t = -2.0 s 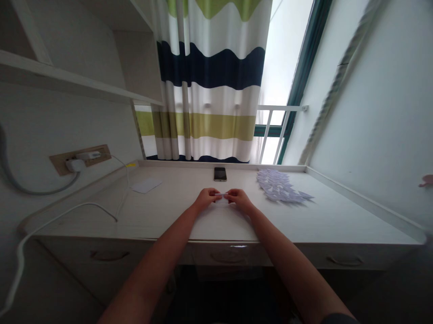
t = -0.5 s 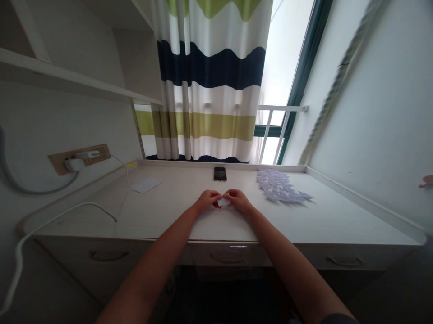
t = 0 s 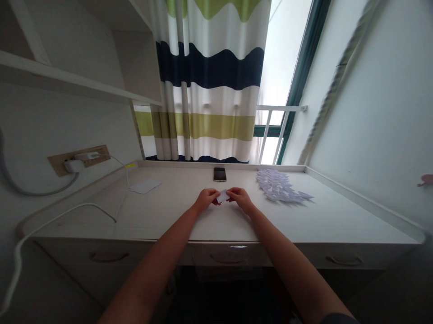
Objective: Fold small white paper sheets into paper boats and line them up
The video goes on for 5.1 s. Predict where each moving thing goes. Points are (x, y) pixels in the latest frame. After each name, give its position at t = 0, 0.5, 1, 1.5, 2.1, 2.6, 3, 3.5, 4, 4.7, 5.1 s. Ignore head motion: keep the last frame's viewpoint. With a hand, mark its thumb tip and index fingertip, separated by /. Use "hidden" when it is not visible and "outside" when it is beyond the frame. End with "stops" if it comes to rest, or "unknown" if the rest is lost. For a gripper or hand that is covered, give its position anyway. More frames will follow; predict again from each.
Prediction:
right hand: (226, 192)/(226, 194) (225, 194)/(222, 191) (225, 193)/(222, 191) (225, 198)/(223, 190) (224, 196)/(223, 193) (224, 195)/(225, 194) (223, 196)/(219, 195) (221, 198)/(216, 198) (221, 198)/(215, 196) (224, 195)/(224, 196) (225, 193)/(226, 195)

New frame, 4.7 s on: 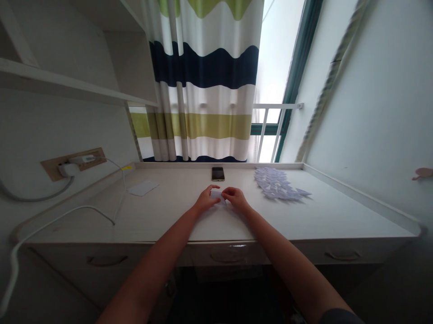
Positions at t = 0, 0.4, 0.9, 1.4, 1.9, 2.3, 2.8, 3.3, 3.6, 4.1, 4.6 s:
left hand: (220, 200)/(220, 189) (221, 200)/(220, 195) (222, 201)/(219, 194) (221, 198)/(218, 192) (220, 195)/(217, 191) (222, 195)/(219, 192) (218, 192)/(216, 191) (220, 193)/(216, 193) (223, 194)/(219, 196) (222, 196)/(221, 196) (223, 198)/(219, 199)

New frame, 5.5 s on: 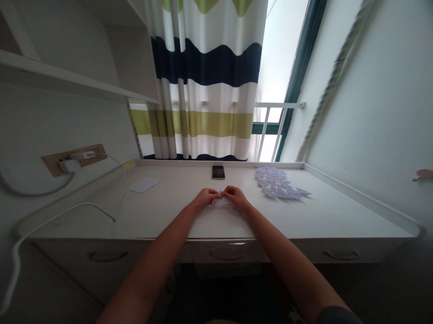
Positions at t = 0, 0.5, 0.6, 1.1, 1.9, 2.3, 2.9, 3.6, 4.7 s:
small folded white paper: (221, 202) (221, 201) (221, 202) (222, 201) (222, 199) (223, 200) (224, 200) (218, 191) (220, 192)
left hand: (223, 197)/(220, 199) (223, 197)/(219, 199) (224, 198)/(220, 199) (224, 198)/(220, 200) (225, 193)/(224, 196) (225, 194)/(223, 198) (226, 194)/(224, 198) (217, 187)/(217, 189) (221, 188)/(222, 192)
right hand: (221, 193)/(225, 196) (221, 193)/(223, 195) (221, 193)/(222, 196) (222, 191)/(223, 196) (223, 190)/(224, 193) (223, 190)/(225, 193) (223, 189)/(223, 193) (224, 193)/(221, 187) (225, 189)/(229, 190)

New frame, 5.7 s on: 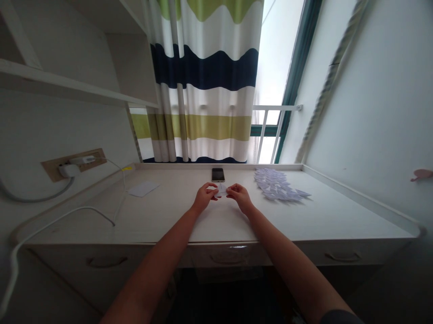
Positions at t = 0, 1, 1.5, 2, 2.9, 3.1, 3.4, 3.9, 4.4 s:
left hand: (220, 190)/(217, 187) (218, 191)/(214, 186) (218, 193)/(219, 190) (218, 193)/(218, 189) (219, 193)/(219, 189) (218, 192)/(219, 189) (218, 192)/(217, 191) (220, 193)/(221, 192) (221, 196)/(222, 198)
right hand: (226, 189)/(231, 191) (225, 191)/(226, 189) (223, 194)/(222, 189) (224, 193)/(223, 188) (225, 192)/(223, 189) (225, 192)/(224, 190) (224, 192)/(223, 191) (226, 190)/(225, 190) (224, 196)/(224, 196)

